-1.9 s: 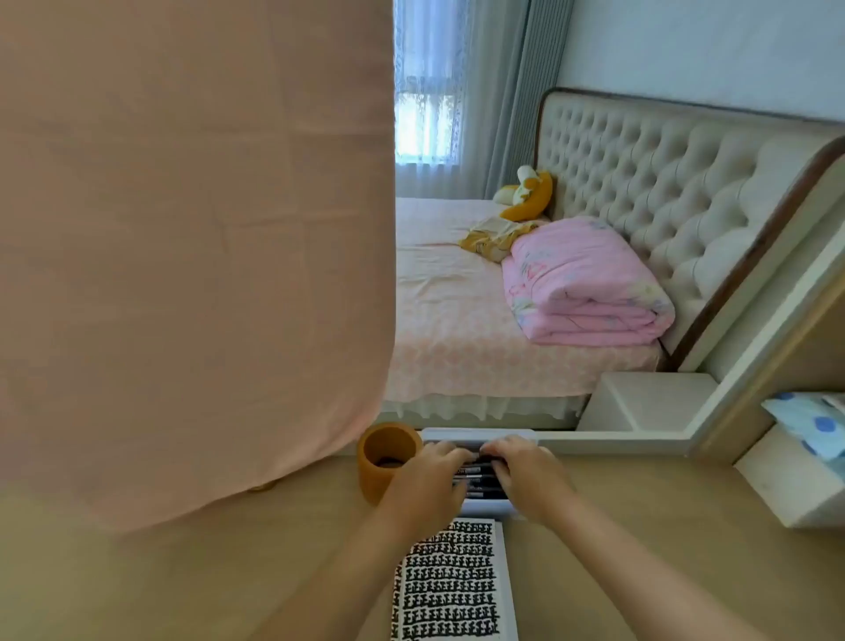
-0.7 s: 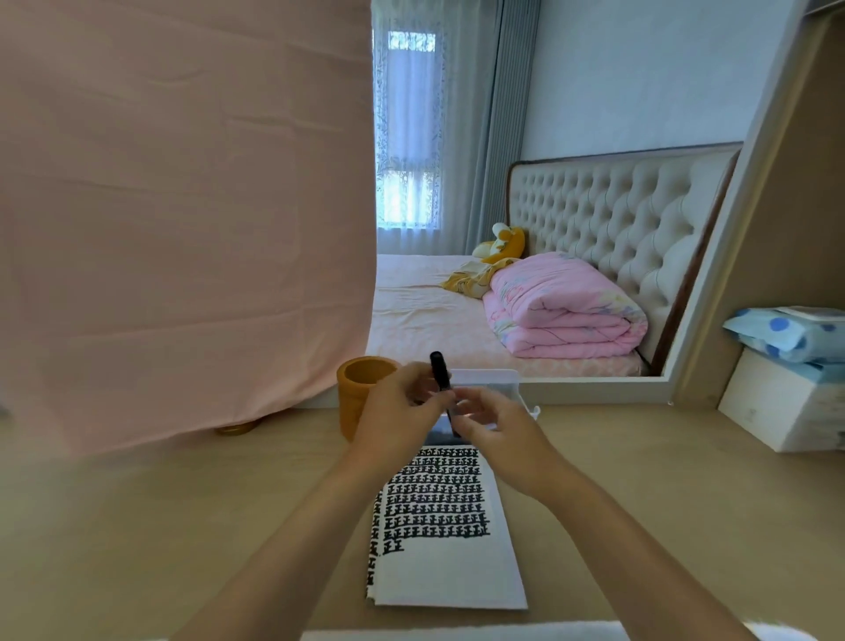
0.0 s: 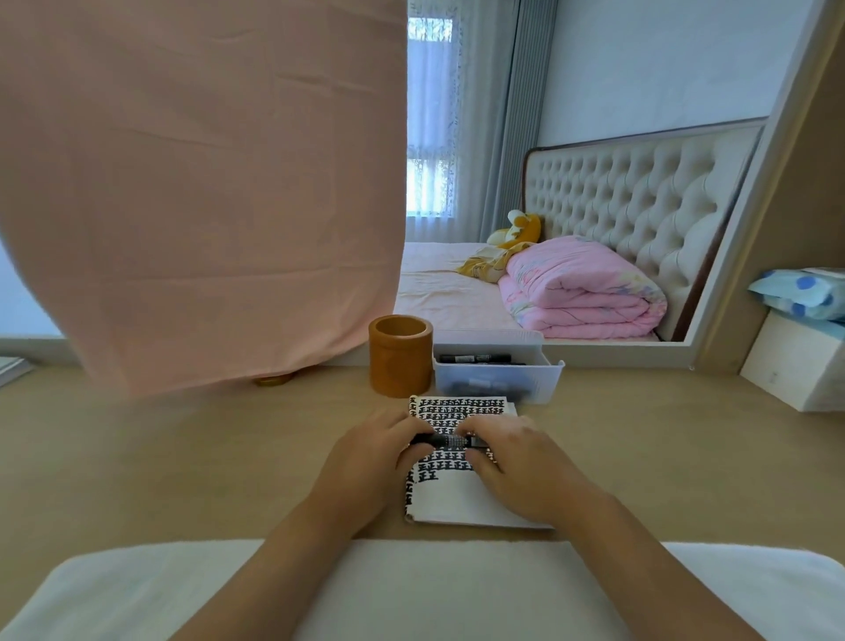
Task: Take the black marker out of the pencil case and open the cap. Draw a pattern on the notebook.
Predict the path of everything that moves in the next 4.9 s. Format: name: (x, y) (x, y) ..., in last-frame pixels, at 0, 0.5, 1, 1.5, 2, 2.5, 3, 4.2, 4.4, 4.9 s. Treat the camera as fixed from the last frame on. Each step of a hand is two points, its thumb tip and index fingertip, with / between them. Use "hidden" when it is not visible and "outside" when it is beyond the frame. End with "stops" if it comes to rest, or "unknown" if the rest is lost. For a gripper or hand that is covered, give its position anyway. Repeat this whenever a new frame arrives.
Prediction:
black marker: (453, 441) (444, 444) (445, 440) (472, 417) (479, 434) (491, 443) (488, 454) (488, 461) (491, 457) (491, 441)
black marker cap: (424, 439) (431, 445) (406, 442) (387, 444) (387, 446) (387, 448) (387, 448) (387, 448) (387, 448) (391, 437)
left hand: (431, 443)/(437, 426) (430, 433)/(431, 448) (406, 428)/(405, 455) (390, 440)/(395, 429) (426, 492)/(440, 486) (431, 526)/(451, 510) (430, 525)/(452, 507) (430, 524)/(454, 507) (431, 523)/(455, 507) (406, 460)/(431, 441)
right hand: (465, 444)/(452, 431) (448, 449)/(445, 437) (451, 446)/(447, 435) (477, 426)/(462, 396) (457, 441)/(445, 410) (449, 452)/(456, 455) (444, 462)/(460, 466) (445, 470)/(459, 475) (449, 474)/(463, 474) (460, 437)/(445, 421)

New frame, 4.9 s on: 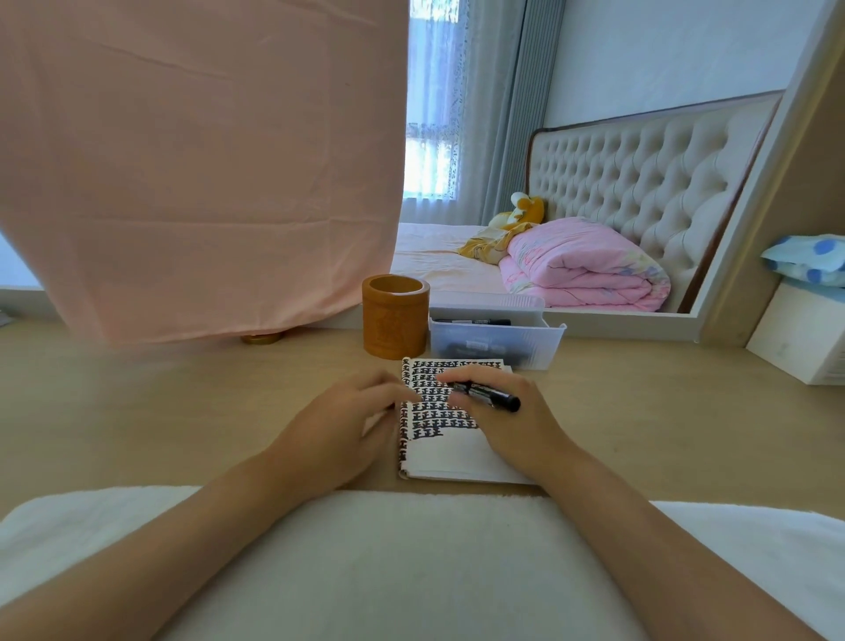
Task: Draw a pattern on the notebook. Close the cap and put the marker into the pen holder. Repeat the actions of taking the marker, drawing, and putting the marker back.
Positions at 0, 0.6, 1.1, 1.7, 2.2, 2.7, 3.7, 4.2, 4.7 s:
black marker: (486, 394) (477, 355) (452, 388) (440, 394) (448, 386) (465, 312) (379, 287) stops
black marker cap: (381, 391) (386, 380) (397, 385) (416, 393) (432, 378) (454, 275) (372, 279) stops
left hand: (396, 412)/(423, 394) (397, 383)/(408, 370) (410, 392)/(418, 369) (417, 391)/(431, 395) (441, 380)/(448, 382) (388, 328)/(363, 299) (401, 323)/(371, 291) (400, 302)/(389, 279) (445, 333)/(449, 307)
right hand: (454, 391)/(438, 373) (481, 369)/(459, 355) (461, 393)/(448, 374) (446, 394)/(437, 380) (452, 385)/(445, 398) (457, 302)/(453, 294) (445, 282)/(431, 286) (471, 325)/(463, 320) (473, 295)/(466, 296)

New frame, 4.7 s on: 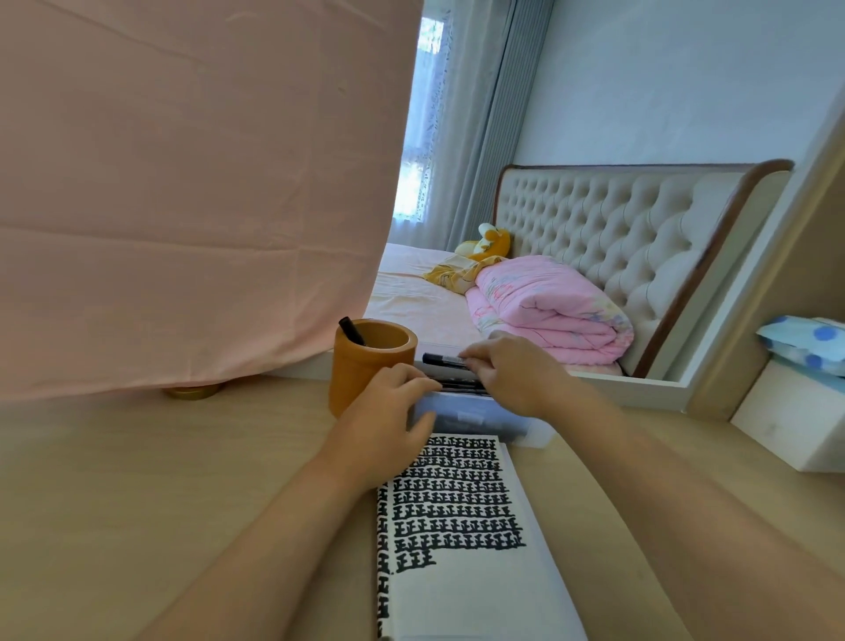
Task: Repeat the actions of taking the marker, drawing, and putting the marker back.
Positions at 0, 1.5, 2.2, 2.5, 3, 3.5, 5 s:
black marker: (456, 362) (463, 504) (442, 498) (482, 487) (504, 507) (511, 526) (508, 541)
black marker cap: (433, 359) (428, 494) (413, 491) (345, 492) hidden hidden hidden
left hand: (437, 407)/(443, 374) (436, 508)/(451, 477) (416, 489)/(417, 493) (358, 490)/(361, 487) (422, 561)/(424, 560) outside/(451, 586) (433, 634)/(450, 579)
right hand: (469, 357)/(457, 355) (449, 506)/(439, 497) (438, 501)/(423, 490) (476, 490)/(455, 467) (482, 520)/(460, 475) (449, 535)/(464, 544) (445, 560)/(468, 565)

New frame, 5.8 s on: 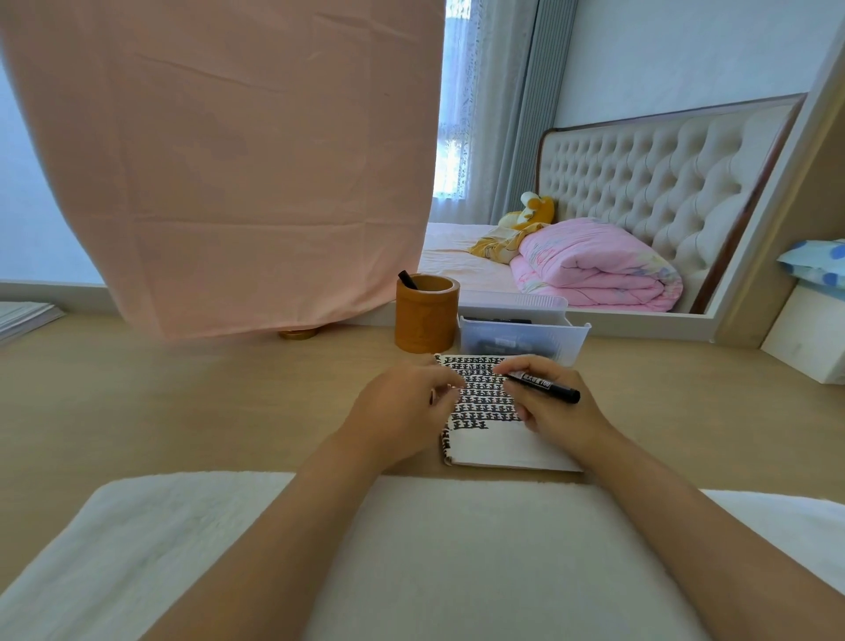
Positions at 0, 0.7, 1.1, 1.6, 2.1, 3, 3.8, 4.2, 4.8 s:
black marker: (539, 383) (494, 380) (488, 383) (477, 381) (476, 372) (435, 247) (420, 283) stops
black marker cap: hidden (437, 379) (447, 383) (455, 379) (448, 365) (432, 223) (413, 273) stops
left hand: (460, 384)/(470, 372) (442, 382)/(448, 369) (453, 381)/(462, 376) (461, 375)/(472, 384) (469, 366)/(478, 365) (427, 319)/(395, 289) (430, 319)/(400, 284) (431, 317)/(398, 287) (429, 305)/(391, 275)
right hand: (508, 381)/(496, 371) (491, 383)/(484, 363) (487, 389)/(480, 372) (482, 381)/(471, 376) (477, 378)/(460, 368) (433, 243)/(428, 240) (425, 283)/(422, 286) (499, 316)/(491, 319) (495, 303)/(494, 303)

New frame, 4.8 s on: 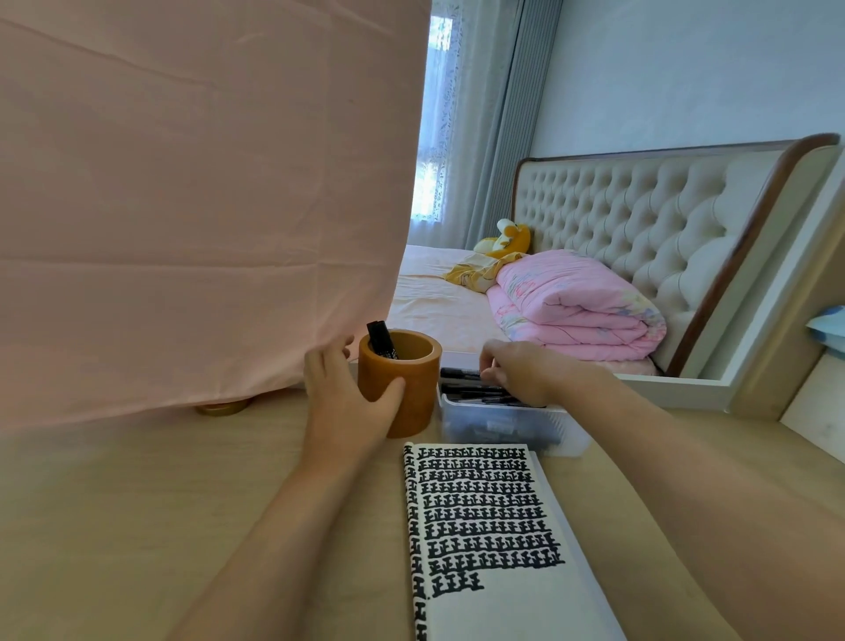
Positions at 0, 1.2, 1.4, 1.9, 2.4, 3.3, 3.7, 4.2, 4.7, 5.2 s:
black marker: (475, 375) (510, 475) (501, 515) (483, 534) (469, 533) (526, 505) (554, 537) (566, 551) (560, 563) (565, 563)
black marker cap: (452, 373) (481, 453) (463, 499) (450, 523) (438, 521) (374, 521) stops
left hand: (400, 380)/(350, 336) (459, 540)/(468, 508) (462, 535)/(465, 467) (460, 537)/(468, 509) (444, 534)/(450, 518) (429, 520)/(440, 494) outside/(500, 620) outside/(502, 607) stops
right hand: (484, 372)/(482, 370) (502, 480)/(478, 454) (496, 523)/(488, 508) (480, 536)/(461, 517) (473, 537)/(458, 533) (539, 519)/(506, 466) (509, 546)/(504, 531) (501, 564)/(519, 571) (493, 573)/(521, 587) (498, 576)/(525, 589)

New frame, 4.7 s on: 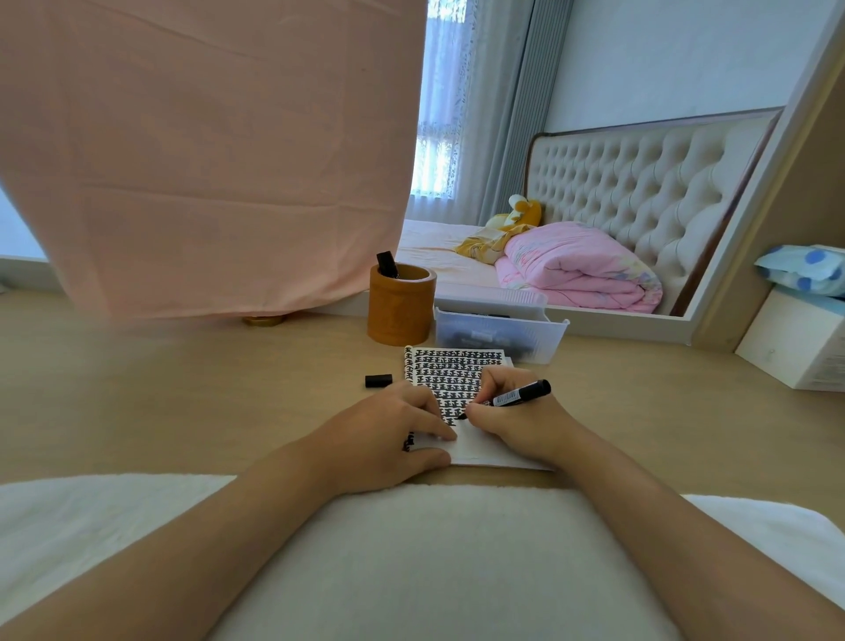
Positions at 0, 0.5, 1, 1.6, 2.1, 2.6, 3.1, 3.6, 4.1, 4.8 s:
black marker: (508, 399) (511, 398) (512, 399) (525, 370) (495, 355) (459, 377) (443, 384) (430, 378) (446, 360) (434, 223)
black marker cap: (379, 381) (379, 381) (379, 381) (380, 383) (380, 386) (396, 376) (407, 383) (411, 377) (422, 350) (440, 189)
left hand: (454, 454)/(465, 429) (455, 453)/(466, 428) (456, 452)/(467, 427) (444, 405)/(456, 391) (388, 383)/(392, 375) (408, 382)/(410, 366) (415, 380)/(424, 385) (412, 376)/(423, 375) (434, 356)/(438, 351) (414, 292)/(391, 262)
right hand: (462, 409)/(480, 412) (466, 411)/(482, 412) (462, 414)/(479, 417) (486, 370)/(483, 363) (498, 343)/(468, 340) (463, 378)/(452, 362) (447, 385)/(433, 363) (437, 375)/(423, 365) (449, 359)/(437, 358) (431, 218)/(429, 210)

